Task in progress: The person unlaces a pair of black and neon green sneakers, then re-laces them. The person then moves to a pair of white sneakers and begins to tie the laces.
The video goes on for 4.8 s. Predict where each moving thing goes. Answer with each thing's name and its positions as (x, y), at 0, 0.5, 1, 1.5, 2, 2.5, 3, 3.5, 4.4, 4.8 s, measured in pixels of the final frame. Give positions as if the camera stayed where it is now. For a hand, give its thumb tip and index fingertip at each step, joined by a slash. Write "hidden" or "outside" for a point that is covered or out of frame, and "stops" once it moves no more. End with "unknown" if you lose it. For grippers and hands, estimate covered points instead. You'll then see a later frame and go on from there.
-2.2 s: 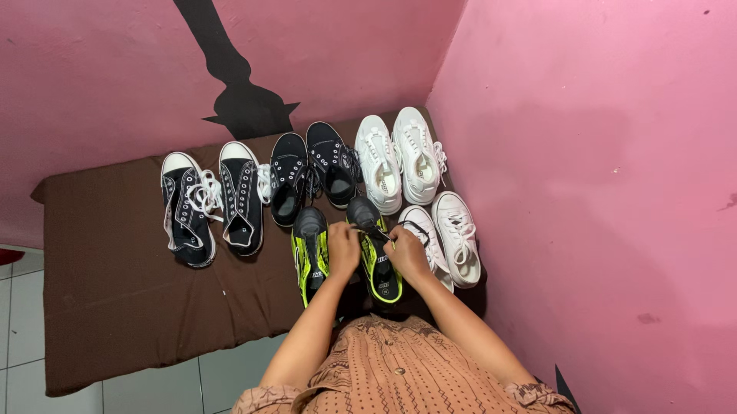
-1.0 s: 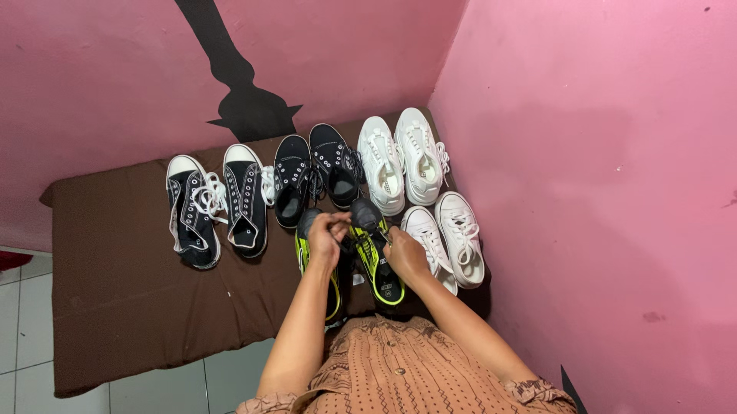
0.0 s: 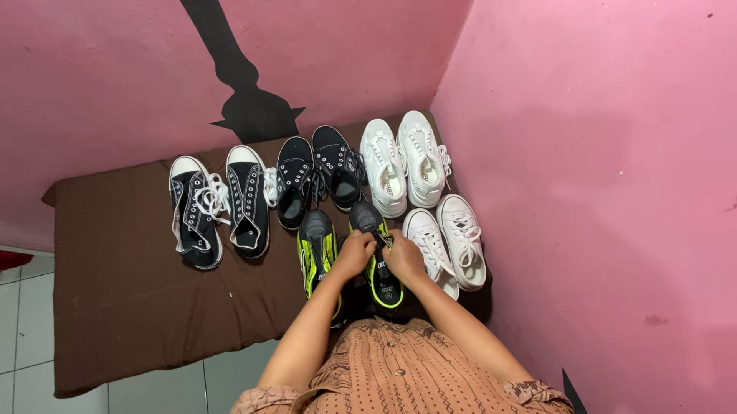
black shoelace: (375, 239) (356, 240) (360, 237) (343, 223) (320, 246) (320, 245) (321, 247) (364, 238) (378, 233) (381, 233)
left hand: (375, 244)/(372, 243) (344, 227)/(342, 235) (357, 245)/(354, 237) (324, 197)/(327, 205) (372, 252)/(359, 236) stops
right hand: (386, 248)/(392, 233) (388, 247)/(393, 231) (381, 249)/(383, 229) (378, 248)/(374, 237) (382, 231)/(382, 230) (376, 234)/(377, 229) (372, 240)/(372, 233) (375, 245)/(372, 230) (389, 230)/(390, 230) (393, 233)/(410, 219)

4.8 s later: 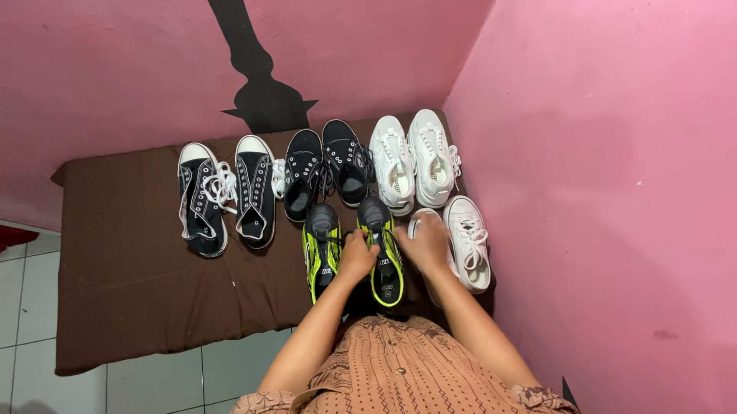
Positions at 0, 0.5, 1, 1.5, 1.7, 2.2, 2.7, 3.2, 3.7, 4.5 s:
black shoelace: (388, 231) (382, 236) (422, 239) (415, 235) (408, 233) (394, 233) (392, 232) (396, 229) (394, 231) (370, 232)
left hand: (375, 248)/(364, 234) (376, 247)/(373, 232) (378, 247)/(374, 231) (379, 244)/(376, 230) (374, 231)/(369, 225) (374, 223)/(377, 228) (372, 220)/(376, 223) (381, 235)/(376, 230) (381, 229)/(380, 234) (362, 213)/(364, 224)
right hand: (400, 232)/(418, 219) (381, 263)/(385, 228) (426, 226)/(437, 219) (392, 249)/(394, 241) (392, 248)/(397, 240) (396, 248)/(400, 240) (395, 247)/(396, 240) (394, 247)/(396, 238) (395, 245)/(396, 239) (398, 242)/(398, 238)

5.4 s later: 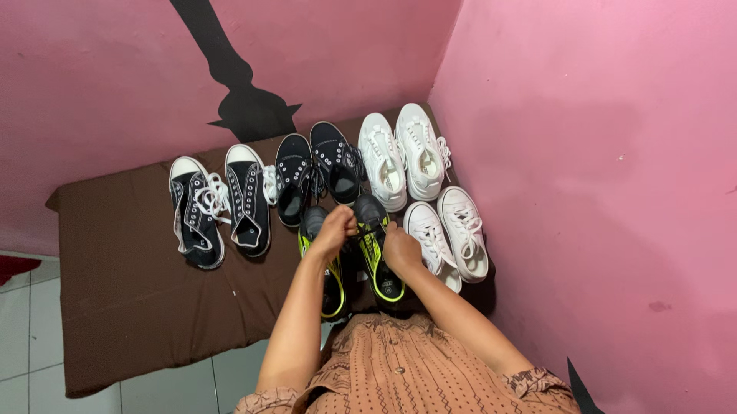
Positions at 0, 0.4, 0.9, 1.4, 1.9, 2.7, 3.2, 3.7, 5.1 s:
black shoelace: (363, 231) (369, 229) (355, 230) (352, 226) (333, 218) (319, 245) (318, 243) (325, 242) (371, 225)
left hand: (355, 210)/(355, 218) (369, 233)/(368, 238) (355, 238)/(349, 229) (357, 230)/(352, 235) (330, 219)/(312, 211) (371, 248)/(354, 231) stops
right hand: (393, 238)/(394, 234) (390, 238)/(392, 233) (388, 240)/(391, 231) (378, 244)/(376, 228) (375, 231)/(368, 227) (374, 233)/(376, 229) (372, 235)/(371, 228) (376, 236)/(375, 223) (399, 211)/(402, 214)

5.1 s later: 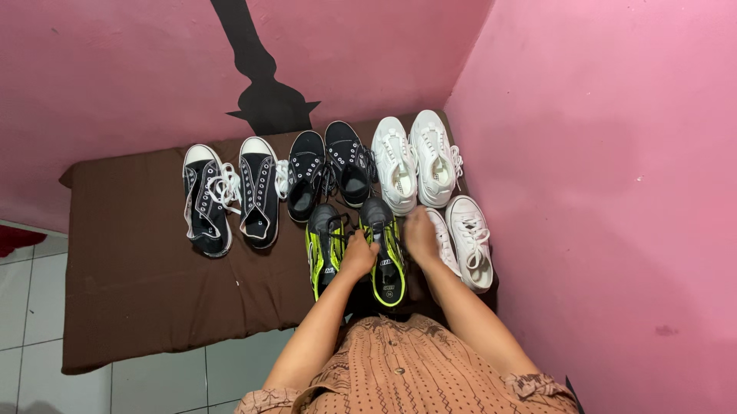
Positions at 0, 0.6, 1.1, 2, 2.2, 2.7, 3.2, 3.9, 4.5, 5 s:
black shoelace: (381, 225) (390, 230) (372, 232) (383, 233) (385, 234) (389, 233) (378, 233) (382, 231) (347, 220) (345, 218)
left hand: (375, 245)/(361, 231) (372, 245)/(359, 232) (369, 225)/(363, 233) (376, 232)/(375, 225) (380, 235)/(377, 228) (382, 239)/(377, 235) (377, 229)/(376, 234) (378, 232)/(368, 244) (377, 233)/(374, 230) (383, 228)/(379, 228)
right hand: (410, 214)/(413, 217) (413, 213)/(415, 216) (383, 242)/(395, 228) (392, 250)/(397, 231) (392, 245)/(398, 239) (394, 241)/(400, 239) (395, 242)/(395, 232) stops

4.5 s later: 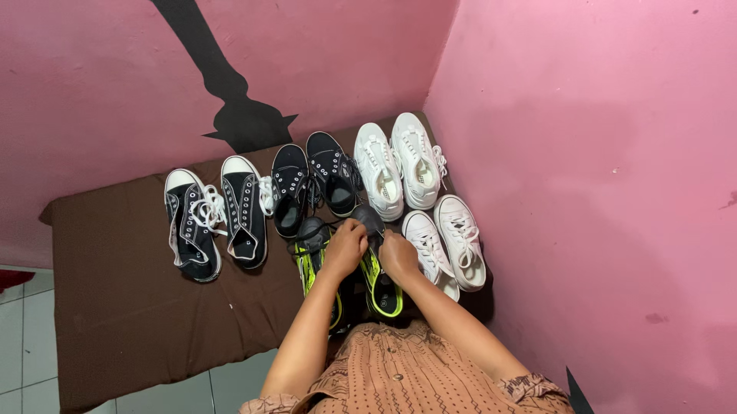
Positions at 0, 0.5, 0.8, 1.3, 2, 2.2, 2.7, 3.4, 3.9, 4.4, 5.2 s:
black shoelace: (334, 229) (332, 227) (333, 230) (338, 231) (339, 228) (340, 227) (336, 225) (339, 240) (344, 231) (413, 226) (439, 228)
left hand: (364, 239)/(362, 237) (370, 234)/(367, 233) (363, 241)/(365, 241) (367, 244)/(365, 237) (383, 240)/(373, 240) (382, 239)/(379, 242) (365, 235)/(355, 234) (335, 248)/(331, 242) (358, 254)/(362, 236) (358, 251)/(360, 233) (375, 257)/(364, 235)
right hand: (385, 245)/(388, 240) (383, 245)/(385, 237) (391, 243)/(392, 239) (386, 245)/(389, 240) (385, 242)/(390, 239) (387, 242)/(391, 239) (387, 244)/(388, 238) (386, 242)/(386, 233) (374, 251)/(365, 246) (451, 200)/(446, 196) (380, 231)/(383, 229)

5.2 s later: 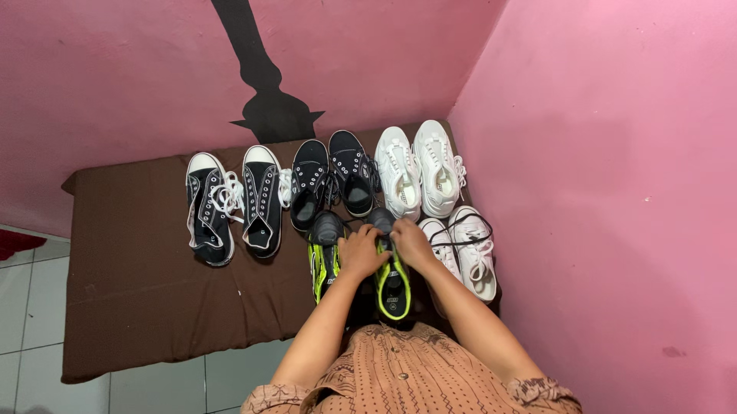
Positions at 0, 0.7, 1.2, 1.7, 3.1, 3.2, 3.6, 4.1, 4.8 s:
black shoelace: (453, 236) (452, 231) (468, 231) (463, 227) (458, 227) (464, 228) (456, 222) (444, 232) (446, 235)
left hand: (386, 257)/(377, 235) (385, 254)/(375, 231) (388, 255)/(377, 234) (385, 253)/(377, 233) (377, 246)/(372, 228) (381, 246)/(373, 220) (369, 224)/(376, 218) (336, 209)/(345, 216) (370, 221)/(378, 221)
right hand: (394, 232)/(396, 231) (386, 239)/(386, 232) (411, 237)/(419, 222) (430, 231)/(430, 229) (411, 225)/(416, 226) (411, 229)/(416, 229) (409, 225)/(412, 224) (376, 241)/(378, 246) (383, 223)/(383, 234)

